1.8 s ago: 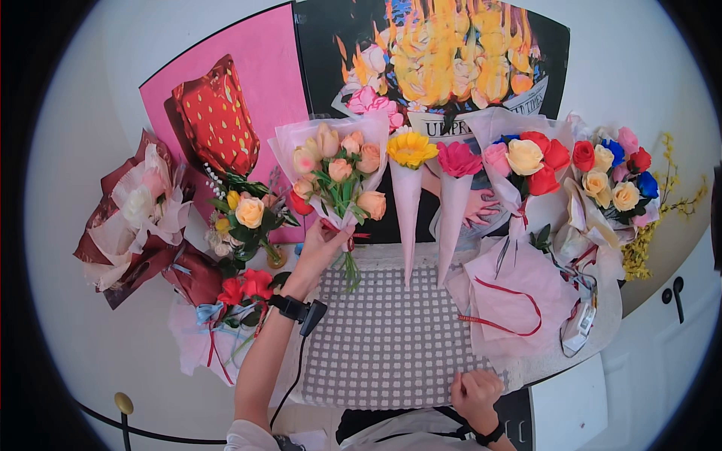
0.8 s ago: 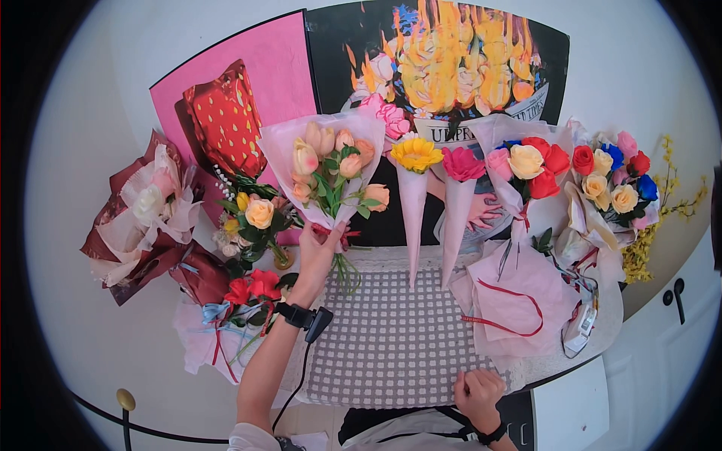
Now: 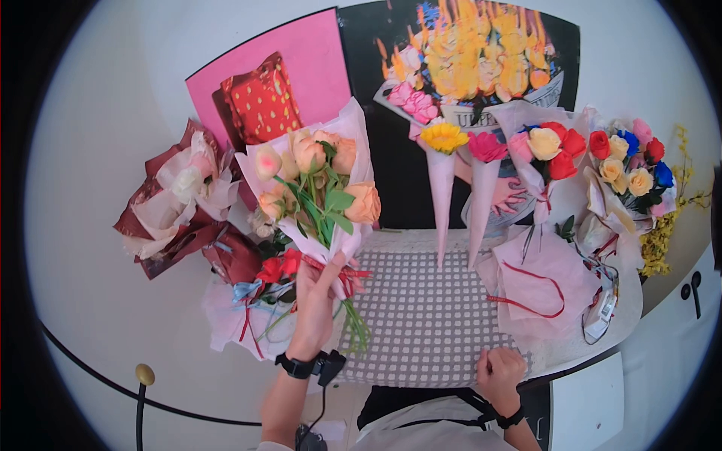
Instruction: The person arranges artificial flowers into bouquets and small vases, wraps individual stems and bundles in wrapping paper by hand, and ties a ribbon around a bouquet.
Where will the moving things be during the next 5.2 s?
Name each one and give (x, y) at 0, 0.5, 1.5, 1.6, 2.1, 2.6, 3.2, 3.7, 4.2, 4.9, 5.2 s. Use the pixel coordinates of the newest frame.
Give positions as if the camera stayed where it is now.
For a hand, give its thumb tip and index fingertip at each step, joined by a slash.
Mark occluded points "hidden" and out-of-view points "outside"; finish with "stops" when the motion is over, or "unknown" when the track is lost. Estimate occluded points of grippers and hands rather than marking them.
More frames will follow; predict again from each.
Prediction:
bunch of peach roses and tulips: (319, 203) (404, 329) (430, 337) (429, 337) (423, 338) (429, 337) (427, 338) (427, 338) (426, 333) (363, 320) (366, 315)
pink wrapping paper: (314, 212) (394, 337) (412, 349) (411, 348) (408, 347) (413, 346) (413, 343) (412, 342) (413, 338) (378, 331) (383, 327)
red printed ribbon: (338, 272) (417, 389) (436, 394) (435, 394) (436, 399) (428, 392) (425, 394) (419, 397) (417, 394) (411, 389) (413, 377)
left hand: (338, 254)/(341, 251) (419, 386)/(415, 371) (422, 392)/(418, 380) (420, 391)/(416, 380) (419, 389)/(415, 374) (416, 392)/(414, 372) (419, 387)/(413, 370) (418, 389)/(414, 367) (416, 388)/(414, 368) (374, 368)/(374, 357) (367, 361)/(389, 370)
right hand: (484, 353)/(491, 366) (483, 351)/(489, 366) (436, 395)/(440, 392) (438, 397)/(441, 394) (495, 421)/(497, 417) (496, 391)/(495, 395) (427, 396)/(426, 382) (424, 389)/(422, 380) (426, 386)/(423, 378) (447, 382)/(446, 366) (463, 367)/(465, 362)

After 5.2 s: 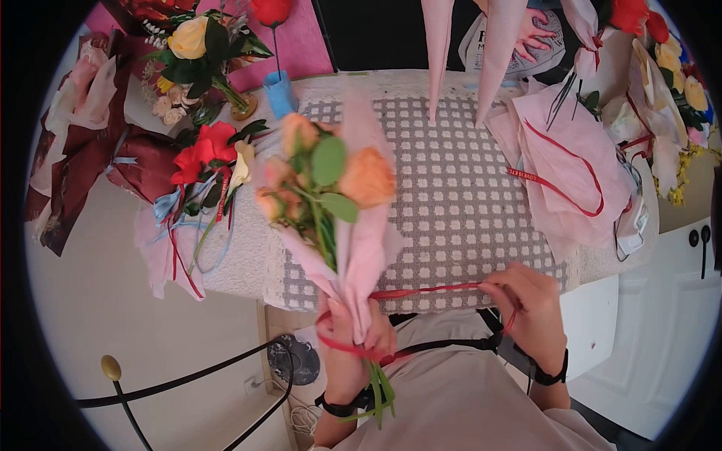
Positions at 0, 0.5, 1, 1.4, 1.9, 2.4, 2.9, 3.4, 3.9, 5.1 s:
bunch of peach roses and tulips: (320, 206) (377, 196) (396, 198) (385, 193) stops
pink wrapping paper: (350, 229) (375, 223) (376, 222) (371, 222) (373, 223) (363, 217) (363, 215) (363, 215) (364, 218) (373, 214)
red printed ribbon: (404, 293) (580, 164) (563, 159) stops
left hand: (329, 298)/(369, 306) (388, 278)/(393, 260) (391, 275)/(337, 234) (343, 299)/(350, 246) (366, 313)/(387, 296) (356, 296)/(373, 267) (356, 297)/(362, 279) (354, 301)/(367, 276) (341, 315)/(359, 283) (363, 287)/(369, 254)
right hand: (487, 290)/(492, 284) (633, 195)/(660, 172) (411, 307)/(414, 275) (423, 287)/(438, 268) (440, 281)/(435, 254) (444, 267)/(433, 246) (469, 269)/(458, 250) (440, 299)/(445, 272) (437, 282)/(431, 259) (433, 283)/(423, 239)

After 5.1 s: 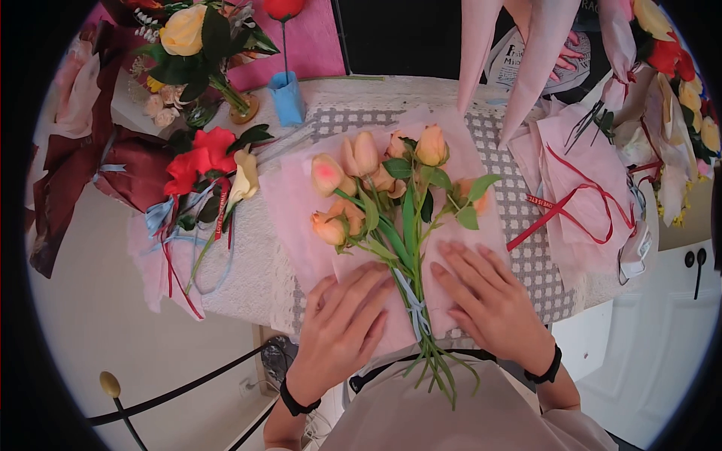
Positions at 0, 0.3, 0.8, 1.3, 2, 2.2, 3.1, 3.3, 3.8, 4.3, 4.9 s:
bunch of peach roses and tulips: (404, 216) (404, 216) (404, 216) (404, 216) (455, 182) (499, 183) (444, 291) (452, 289) (442, 295) (429, 304) (437, 294)
light blue ribbon: (416, 308) (416, 308) (416, 308) (416, 308) (478, 256) (509, 270) (462, 374) (462, 369) (458, 373) (447, 382) (456, 372)
left hand: (379, 318)/(388, 287) (371, 316)/(377, 271) (363, 326)/(357, 272) (370, 326)/(355, 273) (371, 327)/(353, 275) (374, 327)/(356, 275) (453, 371)/(442, 354) (450, 369)/(437, 345) (444, 375)/(436, 351) (434, 373)/(428, 357) (448, 379)/(433, 338)
right hand: (451, 315)/(445, 273) (461, 325)/(477, 253) (460, 324)/(484, 250) (447, 314)/(457, 290) (456, 279)/(464, 285) (497, 292)/(488, 287) (447, 394)/(477, 380) (449, 388)/(478, 378) (447, 392)/(455, 374) (435, 398)/(437, 378) (440, 391)/(462, 379)

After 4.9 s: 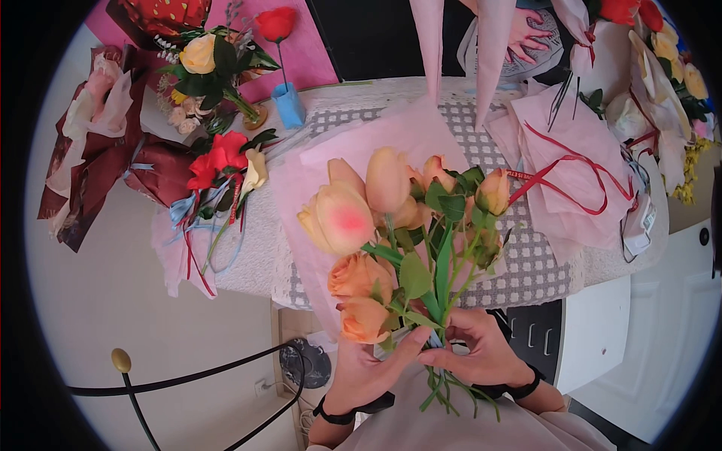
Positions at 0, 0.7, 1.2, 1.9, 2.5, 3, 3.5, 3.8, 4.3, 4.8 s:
bunch of peach roses and tulips: (415, 262) (413, 259) (413, 262) (410, 263) (418, 255) (402, 241) (408, 237) (419, 224) (426, 221) (416, 213)
light blue ribbon: (434, 339) (432, 337) (430, 342) (434, 342) (439, 342) (443, 343) (449, 330) (453, 317) (453, 310) (443, 293)
left hand: (424, 344)/(404, 296) (422, 323)/(409, 300) (406, 341)/(376, 301) (406, 330)/(365, 279) (444, 340)/(458, 309) (440, 320)/(449, 286) (444, 329)/(455, 287) (443, 317)/(442, 274) (439, 307)/(429, 264) (428, 292)/(402, 245)
right hand: (416, 357)/(440, 347) (416, 362)/(413, 324) (412, 360)/(434, 348) (416, 358)/(450, 350) (432, 354)/(446, 339) (433, 368)/(455, 343) (445, 353)/(461, 341) (454, 340)/(466, 330) (463, 318)/(468, 305) (456, 298)/(456, 284)

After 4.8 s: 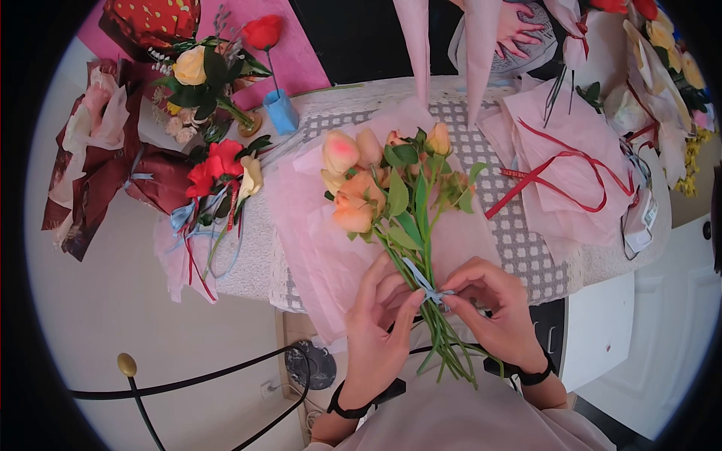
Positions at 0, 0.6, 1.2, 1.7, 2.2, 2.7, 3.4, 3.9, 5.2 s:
light blue ribbon: (433, 297) (434, 296) (433, 296) (430, 296) (428, 297) (430, 293) (424, 298) (424, 298) (410, 299)
left hand: (419, 295)/(392, 248) (409, 300)/(417, 283) (415, 301)/(418, 286) (414, 305)/(413, 292) (414, 306)/(413, 293) (415, 303)/(417, 289) (412, 304)/(416, 283) (412, 304)/(417, 289) (385, 296)/(399, 292)
right hand: (448, 301)/(447, 287) (442, 307)/(438, 285) (449, 302)/(444, 286) (451, 308)/(446, 295) (450, 296)/(447, 282) (459, 291)/(453, 277) (432, 328)/(432, 317) (453, 338)/(453, 331) (430, 295)/(433, 295)

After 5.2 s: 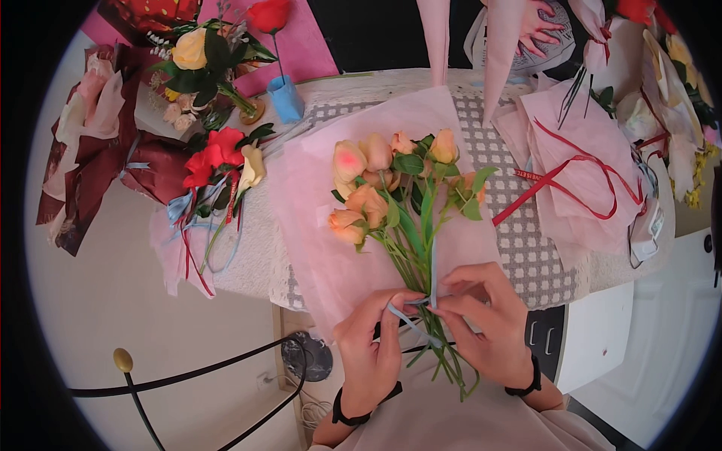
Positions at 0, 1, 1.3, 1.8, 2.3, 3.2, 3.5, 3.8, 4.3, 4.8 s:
bunch of peach roses and tulips: (412, 220) (394, 216) (398, 218) (401, 218) (402, 218) (396, 217) (396, 219) (390, 220) stops
light blue ribbon: (421, 303) (419, 300) (418, 300) (423, 300) (421, 287) (415, 285) (414, 291) (415, 305) (419, 307) (420, 308)
left hand: (395, 300)/(409, 295) (366, 287)/(388, 306) (387, 282)/(394, 292) (399, 299)/(411, 290) (405, 303)/(406, 282) (402, 314)/(417, 288) (399, 304)/(413, 285) (390, 298)/(408, 294) (404, 306)/(419, 295) (404, 313)/(399, 308)
right hand: (442, 300)/(445, 300) (451, 286)/(455, 288) (439, 290)/(447, 284) (440, 289)/(437, 266) (441, 291)/(440, 275) (440, 304)/(439, 298) (437, 310)/(438, 308) (433, 310)/(436, 304) (433, 303)/(434, 297) (427, 300)/(426, 293)

